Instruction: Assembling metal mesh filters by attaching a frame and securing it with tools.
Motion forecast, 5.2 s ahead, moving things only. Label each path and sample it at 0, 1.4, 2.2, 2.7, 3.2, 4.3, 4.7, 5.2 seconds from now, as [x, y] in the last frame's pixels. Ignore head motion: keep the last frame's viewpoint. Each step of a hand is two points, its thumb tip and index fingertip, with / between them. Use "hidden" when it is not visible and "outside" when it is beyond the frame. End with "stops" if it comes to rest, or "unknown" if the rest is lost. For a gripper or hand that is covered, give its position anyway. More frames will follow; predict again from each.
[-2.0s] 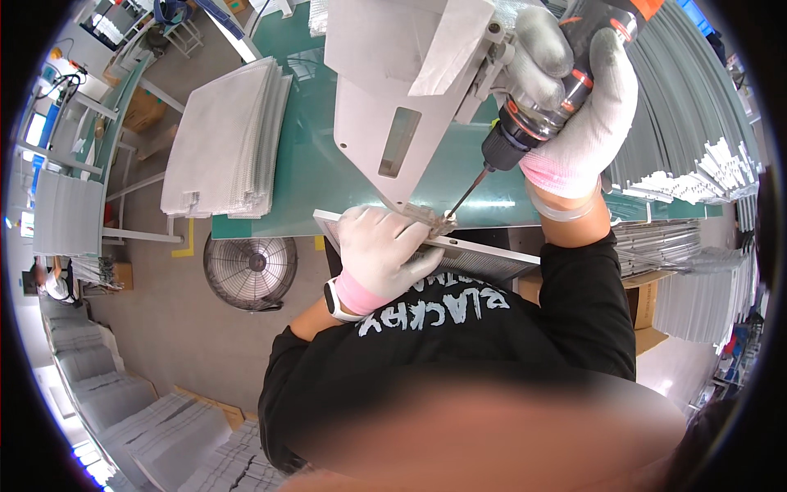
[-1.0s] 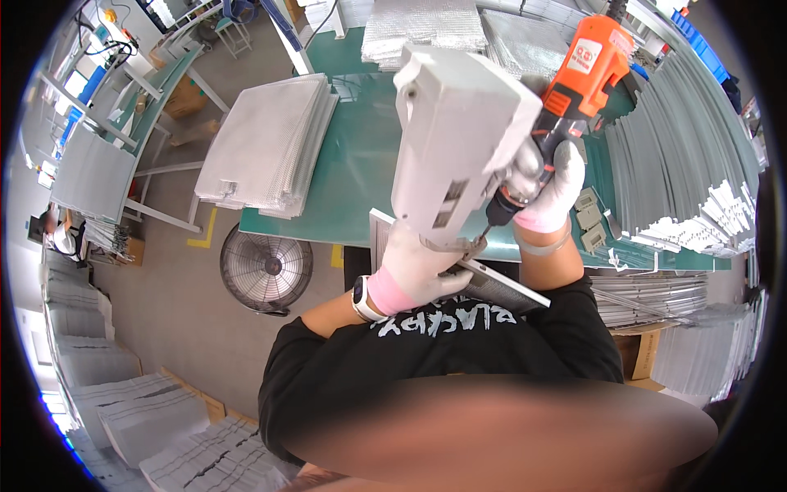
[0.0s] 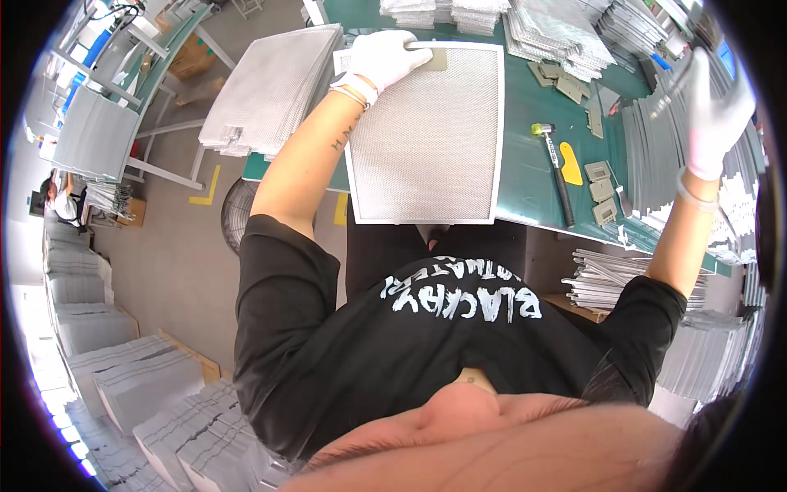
framed metal mesh filter: [424, 135] [483, 89] [467, 63] [459, 64] [441, 49] hidden hidden hidden
mallet with black handle: [555, 166] [558, 166] [567, 145] [627, 128] [576, 154] [569, 154] stops
fine notched mesh sheet: [264, 89] [264, 89] [264, 89] [264, 89] [264, 89] [264, 89] [273, 77] [427, 79]
left hand: [431, 54]/[414, 48] [535, 86]/[542, 74] [548, 90]/[547, 78] [564, 99]/[562, 41] [525, 119]/[517, 90] [286, 126]/[247, 119] [269, 129]/[237, 116] [413, 198]/[381, 138]
right hand: [683, 55]/[693, 30] [553, 182]/[565, 168] [556, 178]/[563, 152] [649, 176]/[663, 130] [575, 189]/[583, 160] unknown

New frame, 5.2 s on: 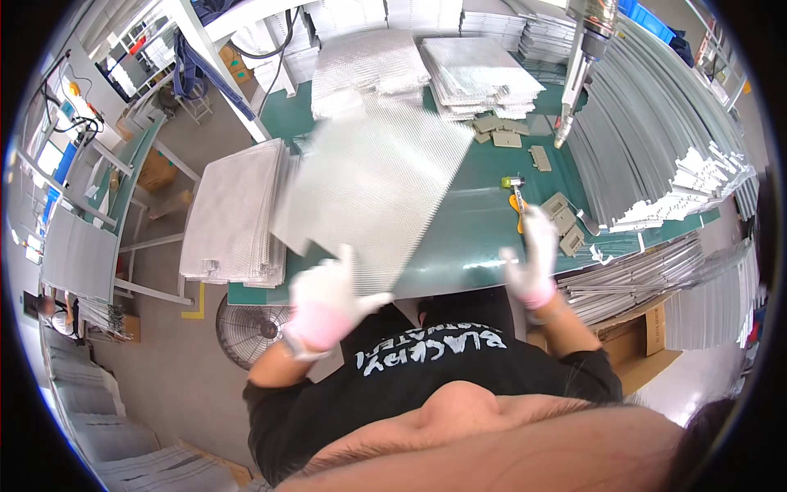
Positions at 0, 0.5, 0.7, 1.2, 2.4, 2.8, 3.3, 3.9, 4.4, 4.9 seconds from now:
fine notched mesh sheet: [369, 191] [397, 208] stops
coarse notched mesh sheet: [366, 65] [366, 65] [366, 65] [362, 64] [368, 64] [368, 52] [388, 180] [395, 213] stops
left hand: [385, 299]/[343, 252] [383, 249]/[361, 218] [386, 247]/[364, 215] [385, 247]/[364, 216] [307, 69]/[305, 60] [311, 61]/[300, 53] [367, 240]/[318, 212] [374, 260]/[331, 236] [373, 263]/[332, 239] [374, 262]/[344, 238]
right hand: [512, 246]/[524, 213] [419, 154]/[418, 127] [407, 68]/[427, 56] [393, 58]/[411, 45] [404, 41]/[418, 36] [409, 43]/[427, 14] [455, 225]/[465, 182] [449, 245]/[454, 209] stops

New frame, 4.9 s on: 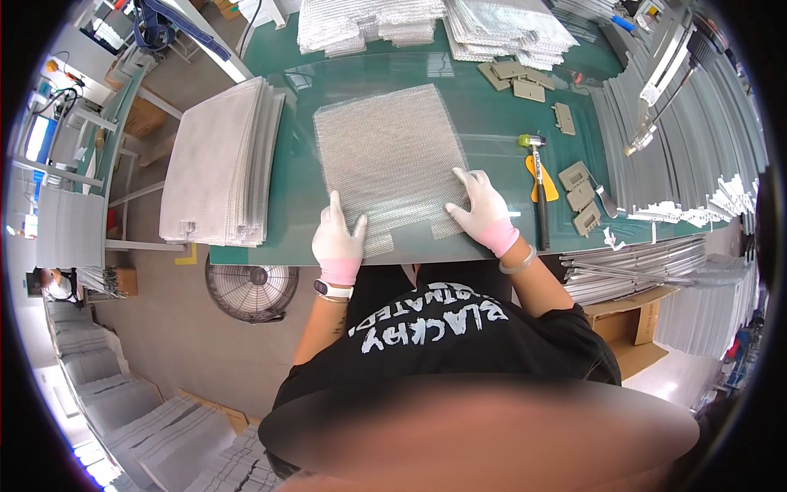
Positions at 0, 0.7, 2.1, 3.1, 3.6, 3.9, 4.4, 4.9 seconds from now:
coarse notched mesh sheet: [507, 18] [507, 18] outside [394, 142] [396, 156] [396, 154] [394, 155] [397, 162]
left hand: [365, 217]/[331, 190] [362, 217]/[338, 194] [356, 198]/[341, 177] [368, 220]/[331, 185] [375, 212]/[347, 181] [374, 214]/[346, 183] [372, 217]/[341, 187] [369, 212]/[351, 172]
right hand: [451, 208]/[459, 169] [453, 206]/[456, 171] [511, 14]/[548, 18] [471, 199]/[491, 147] [462, 193]/[473, 160] [461, 194]/[470, 162] [458, 194]/[466, 165] [475, 162]/[477, 138]

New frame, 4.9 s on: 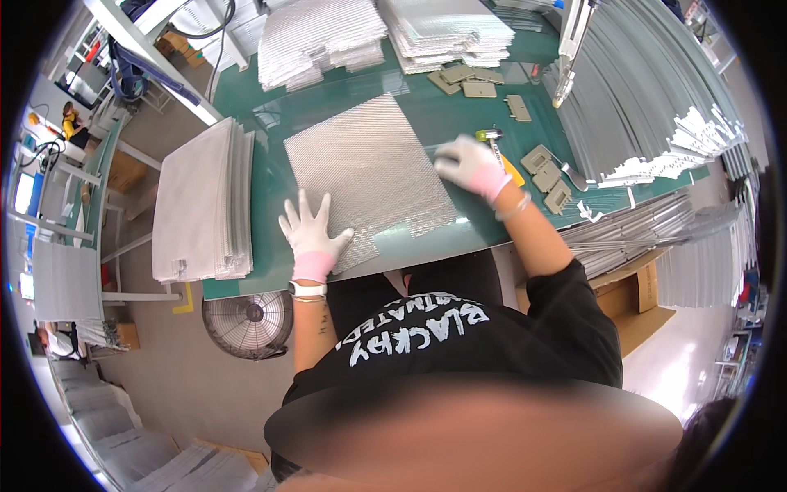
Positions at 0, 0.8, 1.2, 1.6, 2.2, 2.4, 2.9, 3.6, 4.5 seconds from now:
fine notched mesh sheet: [366, 178] [378, 210] [378, 215] [376, 214] [378, 211] [382, 210] [397, 220] [404, 206] [388, 164]
coarse notched mesh sheet: [366, 178] [378, 210] [378, 215] [376, 214] [378, 211] [382, 210] [397, 220] [404, 206] [388, 164]
coarse notched mesh sheet: [366, 178] [380, 206] [380, 209] [378, 210] [378, 208] [381, 207] [396, 218] [402, 205] [388, 164]
grey-green plastic latch: [518, 108] [424, 295] [412, 285] [405, 289] [404, 281] [404, 282] [454, 279] [423, 263] [388, 220]
left hand: [347, 230]/[325, 194] [376, 285]/[393, 287] [382, 290]/[393, 282] [398, 286]/[405, 296] [394, 287]/[406, 283] [405, 343]/[408, 327] [447, 265]/[445, 229] [420, 246]/[429, 217] [449, 296]/[453, 284]
right hand: [440, 166]/[439, 144] [429, 300]/[426, 296] [415, 283]/[412, 286] [427, 268]/[423, 281] [426, 266]/[425, 272] [409, 294]/[399, 293] [457, 260]/[449, 261] [423, 287]/[418, 277] [523, 249]/[525, 260]

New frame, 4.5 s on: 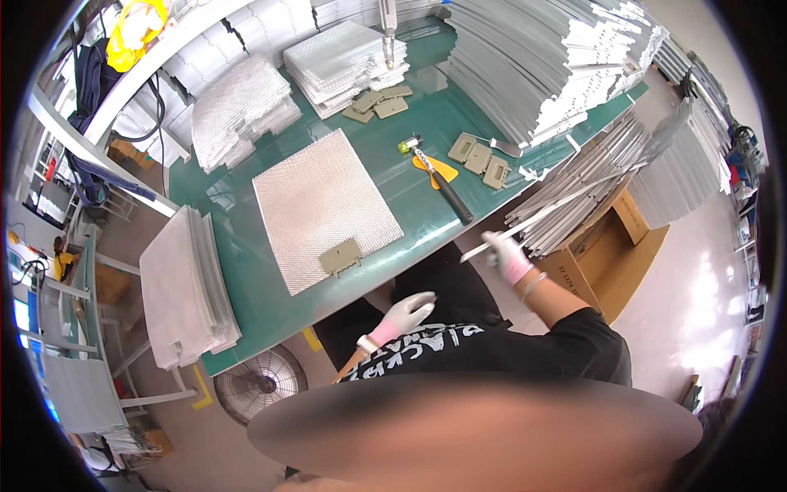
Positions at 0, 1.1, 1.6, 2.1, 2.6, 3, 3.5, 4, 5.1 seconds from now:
fine notched mesh sheet: [325, 207] [325, 207] [315, 215] [297, 188] [299, 191] [296, 199] [283, 201] [295, 209] [182, 60]
coarse notched mesh sheet: [325, 207] [325, 207] [315, 215] [297, 188] [299, 191] [296, 199] [283, 201] [295, 209] [182, 60]
coarse notched mesh sheet: [325, 207] [325, 207] [315, 215] [297, 188] [299, 191] [296, 199] [283, 201] [295, 209] [182, 60]
grey-green plastic latch: [339, 256] [339, 256] [309, 273] [308, 235] [314, 238] [313, 243] [314, 242] [326, 248] [233, 189]
aluminium frame strip: [541, 215] [439, 272] [426, 279] [416, 275] [419, 274] [426, 273] [434, 256] [443, 260] [369, 269]
left hand: [431, 306]/[432, 294] [280, 319]/[277, 306] [358, 255]/[373, 239] [348, 197]/[361, 182] [354, 197]/[366, 182] [357, 199]/[370, 186] [301, 282]/[290, 266] [279, 291]/[264, 275] [156, 249]/[144, 231]
right hand: [484, 235]/[491, 244] [383, 131]/[379, 142] [398, 243]/[392, 211] [388, 230]/[376, 209] [392, 230]/[381, 208] [380, 217]/[367, 197] [349, 198]/[351, 199] [376, 197]/[372, 197] [333, 135]/[349, 136]

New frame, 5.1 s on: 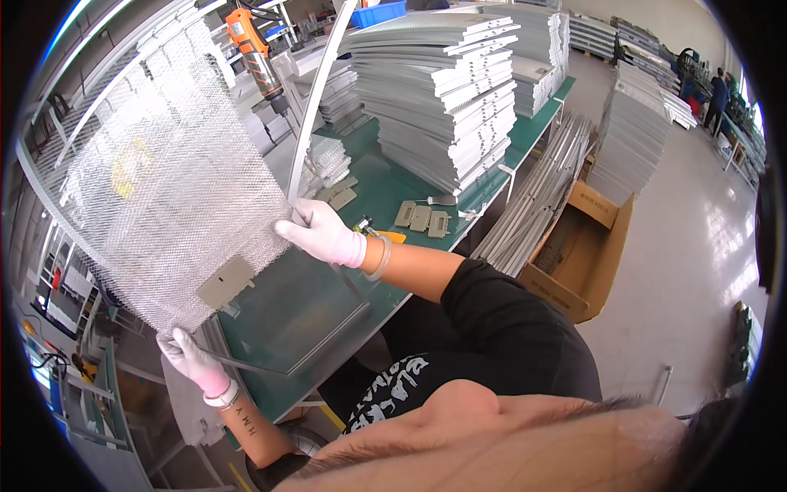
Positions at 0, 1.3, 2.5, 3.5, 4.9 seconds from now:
fine notched mesh sheet: [172, 191] [228, 256] [285, 299] [274, 310] [249, 300]
coarse notched mesh sheet: [172, 191] [228, 256] [285, 299] [274, 310] [249, 300]
coarse notched mesh sheet: [172, 191] [228, 256] [285, 299] [274, 310] [249, 300]
grey-green plastic latch: [226, 282] [272, 305] [316, 331] [279, 322] [260, 317]
aluminium frame strip: [338, 326] [307, 331] [329, 335] [331, 267] [283, 315]
left hand: [176, 332]/[164, 320] [216, 327]/[199, 316] [315, 347]/[271, 367] [250, 397]/[263, 376] [211, 357]/[206, 354]
right hand: [280, 231]/[293, 229] [296, 225]/[307, 222] [347, 274]/[339, 262] [327, 249]/[329, 250] [293, 230]/[289, 232]

